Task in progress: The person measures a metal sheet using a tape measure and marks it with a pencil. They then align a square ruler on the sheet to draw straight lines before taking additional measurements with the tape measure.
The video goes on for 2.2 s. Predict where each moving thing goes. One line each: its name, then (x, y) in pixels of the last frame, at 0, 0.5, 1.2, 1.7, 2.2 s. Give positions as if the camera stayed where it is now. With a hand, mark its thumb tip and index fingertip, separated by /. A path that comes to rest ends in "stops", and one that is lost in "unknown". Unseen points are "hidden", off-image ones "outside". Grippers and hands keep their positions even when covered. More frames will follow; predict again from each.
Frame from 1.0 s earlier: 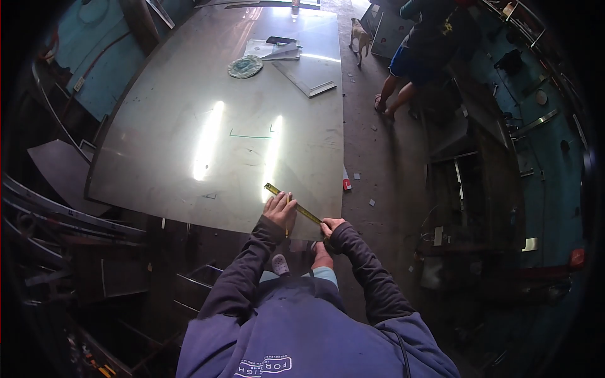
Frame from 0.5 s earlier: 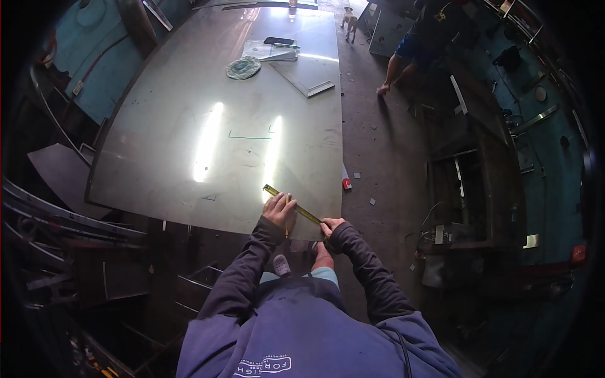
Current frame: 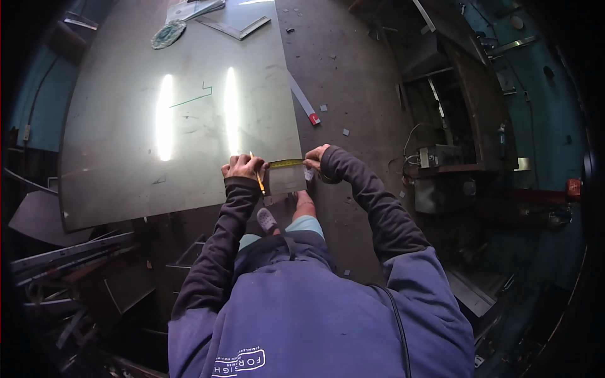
yellow tape measure: (281, 163) (277, 167) (272, 169) (270, 169) (262, 170)
yellow pencil: (258, 176) (254, 183) (243, 184) (243, 182) (275, 187)
left hand: (265, 166)/(261, 163) (261, 171)/(257, 169) (251, 173)/(246, 171) (251, 169)/(246, 163) (285, 176)/(280, 173)

